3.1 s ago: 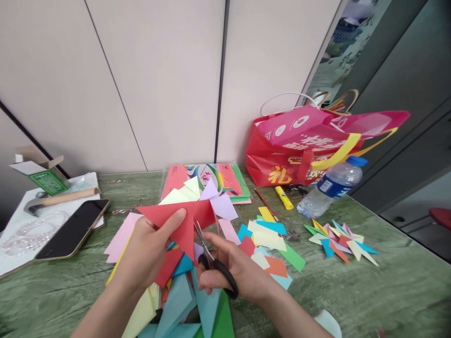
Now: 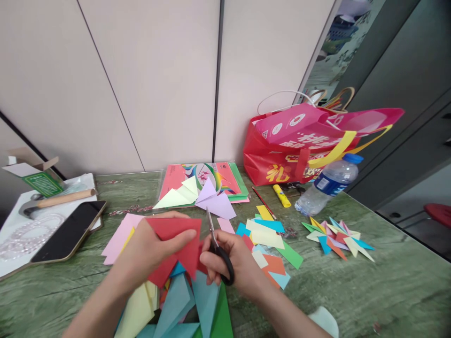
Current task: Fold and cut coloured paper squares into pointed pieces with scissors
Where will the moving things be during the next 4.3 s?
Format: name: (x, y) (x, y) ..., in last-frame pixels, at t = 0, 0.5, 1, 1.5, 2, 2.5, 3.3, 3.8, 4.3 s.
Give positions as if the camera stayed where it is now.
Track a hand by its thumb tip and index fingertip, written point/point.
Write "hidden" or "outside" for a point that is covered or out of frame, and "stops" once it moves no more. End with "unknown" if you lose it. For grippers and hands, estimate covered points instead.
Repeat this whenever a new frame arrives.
black-handled scissors: (218, 249) (218, 248) (225, 238) (209, 253) stops
folded red paper: (180, 235) (166, 265) (173, 261) stops
folded red paper: (202, 263) (207, 267) (205, 251) (173, 194) (186, 202) stops
left hand: (194, 230)/(195, 229) (175, 238)/(176, 233) (208, 242)/(202, 242) (178, 205)/(168, 214) (196, 218)/(190, 219) stops
right hand: (197, 258)/(205, 257) (224, 255)/(213, 240) (215, 235)/(220, 224) (192, 280)/(196, 251) (192, 274)/(190, 253) (192, 275)/(191, 254) (192, 272)/(194, 256) (190, 268)/(197, 261) (191, 266)/(199, 264)

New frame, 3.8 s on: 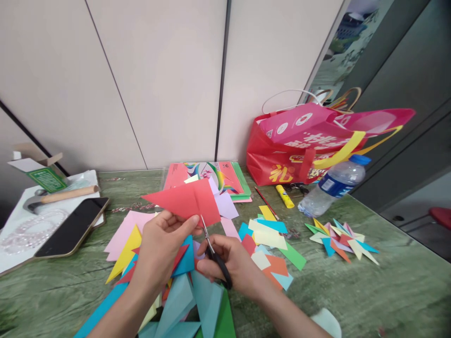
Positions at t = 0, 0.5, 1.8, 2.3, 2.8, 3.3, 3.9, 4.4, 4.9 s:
folded red paper: (189, 202) (190, 201) (196, 206) (196, 205) (198, 204) (197, 210) stops
left hand: (202, 215)/(196, 212) (201, 217)/(195, 215) (209, 223)/(205, 221) (209, 222)/(204, 217) (199, 210)/(197, 213) (200, 219)/(197, 230) (202, 220)/(200, 230) stops
right hand: (194, 266)/(201, 259) (195, 264)/(202, 263) (196, 265)/(204, 249) (197, 260)/(205, 251) (199, 257)/(206, 252) (199, 265)/(205, 255) (199, 263)/(209, 255) (197, 264)/(210, 255) (198, 260)/(209, 257)

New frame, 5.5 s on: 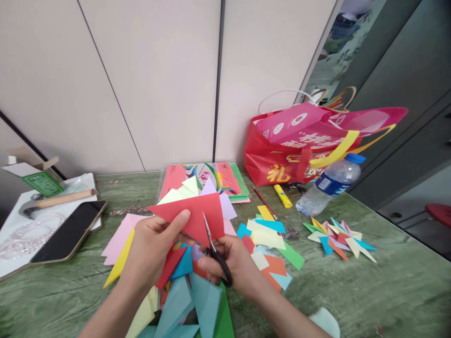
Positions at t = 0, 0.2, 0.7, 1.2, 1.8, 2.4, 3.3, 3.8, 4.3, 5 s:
black-handled scissors: (215, 252) (213, 252) (211, 258) (212, 258) (219, 257) (221, 258) (223, 264) (228, 236) (234, 219) (240, 226)
folded red paper: (195, 214) (193, 214) (183, 212) (189, 218) (195, 228) (195, 230) (197, 232) (188, 232) (162, 259) (162, 261)
folded lilac paper: (225, 204) (225, 204) (225, 204) (225, 204) (225, 204) (225, 204) (225, 204) (225, 204) (215, 201) (212, 220)
left hand: (192, 212)/(193, 229) (189, 213)/(187, 234) (181, 209)/(179, 220) (190, 217)/(189, 226) (199, 223)/(197, 240) (199, 223)/(195, 240) (206, 226)/(198, 243) (198, 229)/(184, 242) (167, 233)/(164, 225) (183, 207)/(183, 207)
right hand: (195, 262)/(201, 256) (194, 272)/(199, 253) (195, 283)/(192, 248) (195, 278)/(191, 235) (196, 266)/(198, 254) (196, 262)/(202, 255) (196, 262)/(203, 251) (210, 230)/(218, 236) (232, 221)/(231, 210) (229, 218)/(232, 214)

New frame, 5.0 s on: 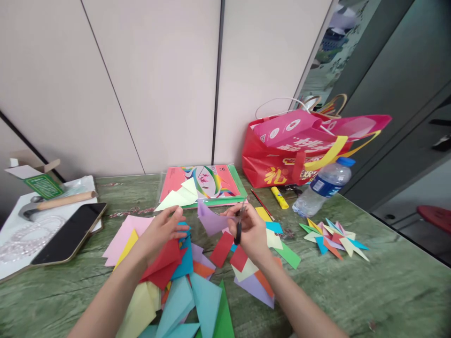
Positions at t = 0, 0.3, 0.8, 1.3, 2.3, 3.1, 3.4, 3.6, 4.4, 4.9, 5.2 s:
black-handled scissors: (239, 225) (251, 219) (267, 213) (233, 229) (217, 249) stops
folded lilac paper: (213, 220) (217, 235) (227, 217) (183, 190) (194, 196) (193, 198) (192, 198) (190, 201) (191, 198) stops
left hand: (184, 208)/(184, 209) (189, 213)/(188, 210) (209, 221)/(212, 223) (180, 202)/(174, 208) (195, 210)/(194, 211) (200, 216)/(196, 216) (202, 221)/(198, 217) (205, 221)/(203, 223) (205, 224)/(202, 225) stops
right hand: (229, 218)/(231, 215) (238, 217)/(247, 209) (257, 205)/(261, 204) (220, 224)/(218, 217) (204, 268)/(202, 250) (203, 266)/(202, 252) (202, 267)/(203, 251) (203, 268)/(203, 252) stops

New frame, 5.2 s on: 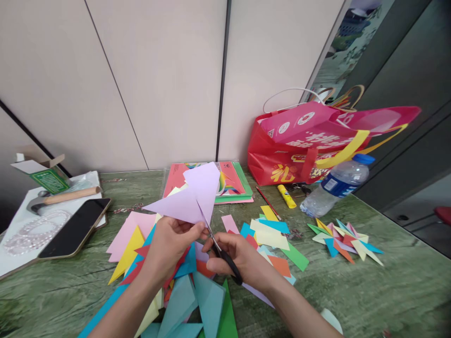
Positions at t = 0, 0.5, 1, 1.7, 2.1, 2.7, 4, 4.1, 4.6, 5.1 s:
left hand: (209, 225)/(206, 225) (209, 224)/(207, 225) (208, 224)/(206, 225) (201, 217)/(198, 221) (203, 218)/(200, 224) (205, 223)/(205, 232) (204, 222)/(203, 231) (204, 222)/(203, 231) (199, 213)/(197, 223) (198, 216)/(195, 224)
right hand: (206, 270)/(205, 255) (204, 268)/(205, 255) (204, 264)/(205, 256) (203, 263)/(204, 254) (202, 267)/(203, 253) (201, 269)/(204, 256) (204, 259)/(206, 261) (204, 261)/(207, 261) (204, 259)/(209, 261) (202, 267)/(204, 257)

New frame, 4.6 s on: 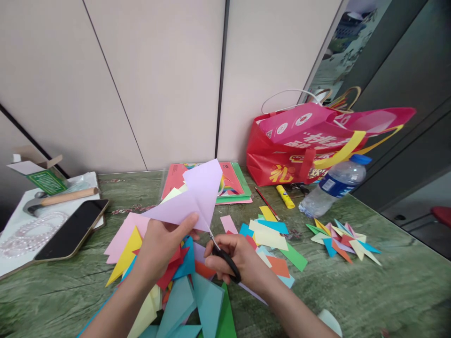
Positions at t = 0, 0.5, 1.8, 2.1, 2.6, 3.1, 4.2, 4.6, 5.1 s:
folded lilac paper: (193, 198) (192, 202) (200, 208) (201, 208) (202, 208) (203, 209) (207, 210) (210, 215) (208, 214)
left hand: (198, 214)/(195, 224) (197, 217)/(193, 225) (204, 222)/(204, 232) (203, 223)/(203, 232) (206, 222)/(205, 237) (206, 224)/(207, 242) (205, 219)/(203, 228) (207, 224)/(203, 235) (205, 225)/(203, 233)
right hand: (202, 260)/(207, 261) (201, 268)/(203, 258) (201, 264)/(211, 258) (202, 266)/(211, 258) (202, 267)/(213, 257) (201, 265)/(207, 256) (203, 266)/(201, 244) stops

